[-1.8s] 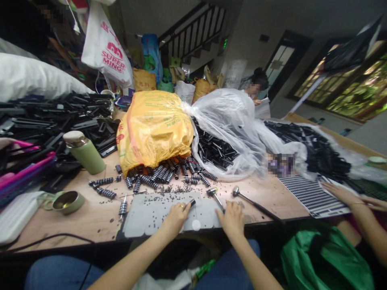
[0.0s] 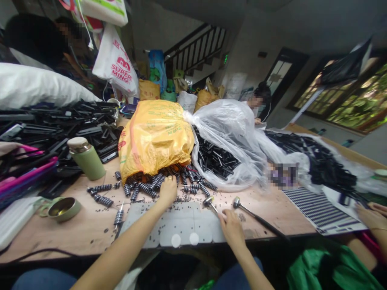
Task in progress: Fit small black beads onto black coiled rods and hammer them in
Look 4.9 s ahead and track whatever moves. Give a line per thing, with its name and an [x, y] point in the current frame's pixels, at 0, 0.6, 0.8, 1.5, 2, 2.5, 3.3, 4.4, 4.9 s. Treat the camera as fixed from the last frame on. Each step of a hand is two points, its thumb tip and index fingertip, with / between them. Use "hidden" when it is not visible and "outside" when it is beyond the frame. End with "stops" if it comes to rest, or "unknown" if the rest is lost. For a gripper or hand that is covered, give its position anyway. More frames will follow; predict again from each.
black coiled rod: hidden [168, 184] [167, 184] [174, 205] hidden hidden [163, 213] [176, 226] [187, 221]
flat black plastic strip: hidden hidden [210, 180] [182, 203] [194, 220] [190, 220] [183, 226] [180, 225] [189, 221]
left hand: [174, 187]/[175, 181] [169, 186]/[168, 174] [173, 183]/[170, 179] [183, 194]/[182, 189] [172, 204]/[170, 196] [165, 203]/[166, 202] [170, 213]/[171, 209] [183, 208]/[186, 208] [183, 222]/[192, 215]
right hand: [220, 212]/[221, 214] [216, 175]/[218, 177] [210, 182]/[209, 185] [179, 219]/[180, 186] [191, 236]/[198, 206] [185, 230]/[197, 206] [183, 248]/[184, 208] [175, 244]/[183, 206] [209, 223]/[215, 213]

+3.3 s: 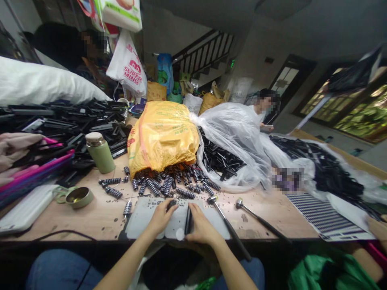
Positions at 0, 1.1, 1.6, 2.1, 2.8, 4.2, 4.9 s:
hammer with steel head and black grip: [226, 222] [226, 222] [226, 222] [223, 229] [208, 229] [229, 222] [229, 222]
black coiled rod: [170, 206] [182, 220] [191, 217] [190, 215] [185, 219] hidden hidden
black coiled rod: hidden hidden hidden hidden hidden [159, 184] [153, 190]
left hand: [177, 207]/[177, 203] [188, 203]/[192, 203] [188, 217]/[197, 212] [183, 218]/[195, 211] [204, 241]/[198, 215] [164, 183]/[163, 180] [161, 188]/[159, 185]
right hand: [188, 242]/[189, 205] [181, 236]/[189, 201] [213, 220]/[219, 211] [227, 229]/[223, 240] [209, 228]/[207, 241] [174, 187]/[172, 189] [176, 176]/[174, 176]

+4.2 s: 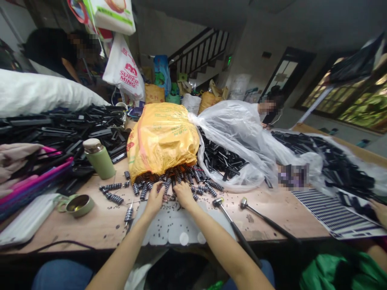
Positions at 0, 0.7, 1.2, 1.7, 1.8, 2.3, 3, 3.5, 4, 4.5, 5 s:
black coiled rod: [160, 188] [153, 195] [154, 187] [164, 196] [162, 199] [173, 191] [187, 217] [177, 218] [177, 214] [184, 224] [183, 219]
flat black plastic strip: hidden hidden hidden [171, 187] [168, 189] [178, 197] [194, 207] [207, 224] [203, 224] [194, 228] [205, 225]
left hand: [165, 187]/[164, 183] [161, 193]/[160, 189] [161, 185]/[160, 183] [171, 196]/[170, 197] [170, 199]/[169, 199] [176, 191]/[173, 193] [195, 207]/[192, 217] [175, 222]/[176, 214] [183, 208]/[181, 204] [189, 207]/[192, 201] [179, 221]/[181, 211]
right hand: [176, 190]/[173, 192] [177, 178]/[175, 179] unknown

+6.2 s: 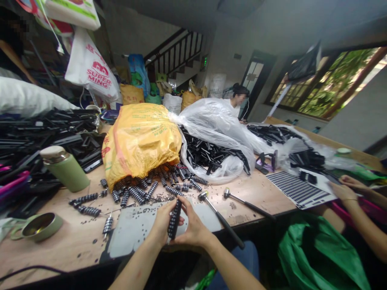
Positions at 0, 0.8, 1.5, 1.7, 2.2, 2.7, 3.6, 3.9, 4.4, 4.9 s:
hammer with steel head and black grip: [220, 216] [220, 216] [206, 230] [204, 223] [203, 219] [214, 216] [216, 219] stops
black coiled rod: [173, 220] [184, 219] [179, 216] [178, 218] [180, 217] [176, 196] hidden hidden hidden hidden
flat black plastic strip: [177, 219] [186, 218] [182, 215] [180, 217] [182, 216] [179, 195] hidden hidden hidden hidden
black coiled rod: hidden hidden hidden hidden hidden hidden [164, 200] [155, 207] [168, 223] [172, 217]
flat black plastic strip: hidden hidden hidden hidden hidden hidden [182, 200] [173, 226] [173, 226] [178, 226]
left hand: [178, 200]/[180, 200] [181, 218]/[188, 208] [176, 222]/[184, 213] [191, 232]/[186, 212] [179, 230]/[186, 220] [180, 195]/[181, 193] [175, 200]/[173, 203] [164, 204]/[162, 206] [174, 223]/[167, 227] [180, 218]/[178, 219]
right hand: [172, 243]/[181, 196] [183, 226]/[187, 201] [207, 227]/[207, 239] [204, 222]/[202, 234] [203, 217]/[203, 227] [210, 194]/[209, 195] [178, 209]/[179, 204] [183, 211]/[183, 212] [183, 228]/[181, 228] [178, 246]/[179, 206]

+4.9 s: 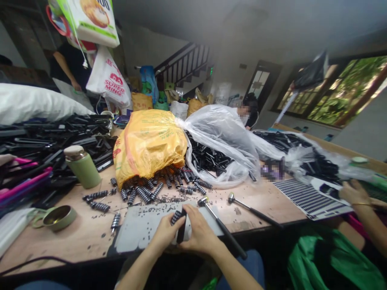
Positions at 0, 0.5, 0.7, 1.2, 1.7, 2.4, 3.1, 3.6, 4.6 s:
hammer with steel head and black grip: [220, 223] [220, 223] [220, 223] [220, 223] [220, 223] [220, 223] [201, 228] [184, 242] [215, 221]
black coiled rod: [176, 217] [167, 222] [160, 217] [160, 223] [167, 229] [180, 221] [177, 218] [174, 224] hidden
flat black plastic strip: [181, 226] [187, 227] [186, 229] [178, 231] [172, 227] [182, 219] [179, 217] [177, 223] hidden
left hand: [184, 219]/[182, 220] [163, 228]/[164, 221] [163, 218]/[160, 213] [162, 205]/[166, 200] [172, 208]/[174, 209] [179, 226]/[185, 213] [182, 227]/[184, 214] [186, 234]/[185, 214] [166, 195]/[163, 192]
right hand: [181, 246]/[183, 206] [184, 248]/[192, 211] [184, 248]/[190, 211] [174, 261]/[181, 208] [169, 254]/[173, 204] [195, 226]/[200, 208] [200, 226]/[200, 237] [182, 236]/[182, 244] [207, 171]/[210, 171]

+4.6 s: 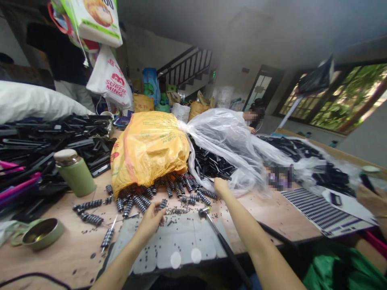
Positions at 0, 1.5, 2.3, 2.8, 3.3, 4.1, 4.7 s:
hammer with steel head and black grip: [221, 238] [221, 238] [221, 238] [222, 237] [221, 238] [224, 206] [215, 245]
black coiled rod: [161, 206] [173, 244] [189, 234] [185, 235] stops
flat black plastic strip: hidden [178, 240] [191, 234] [188, 235] stops
left hand: [167, 208]/[163, 204] [181, 217]/[183, 218] [189, 240]/[192, 223] [178, 236]/[190, 230] [177, 237]/[190, 230] [179, 234]/[188, 227] [188, 245]/[190, 229]
right hand: [212, 179]/[215, 179] [174, 271]/[182, 214] [183, 254]/[190, 221] [221, 232]/[222, 230] [220, 228]/[217, 242] [223, 199]/[219, 210] [213, 242]/[213, 255]

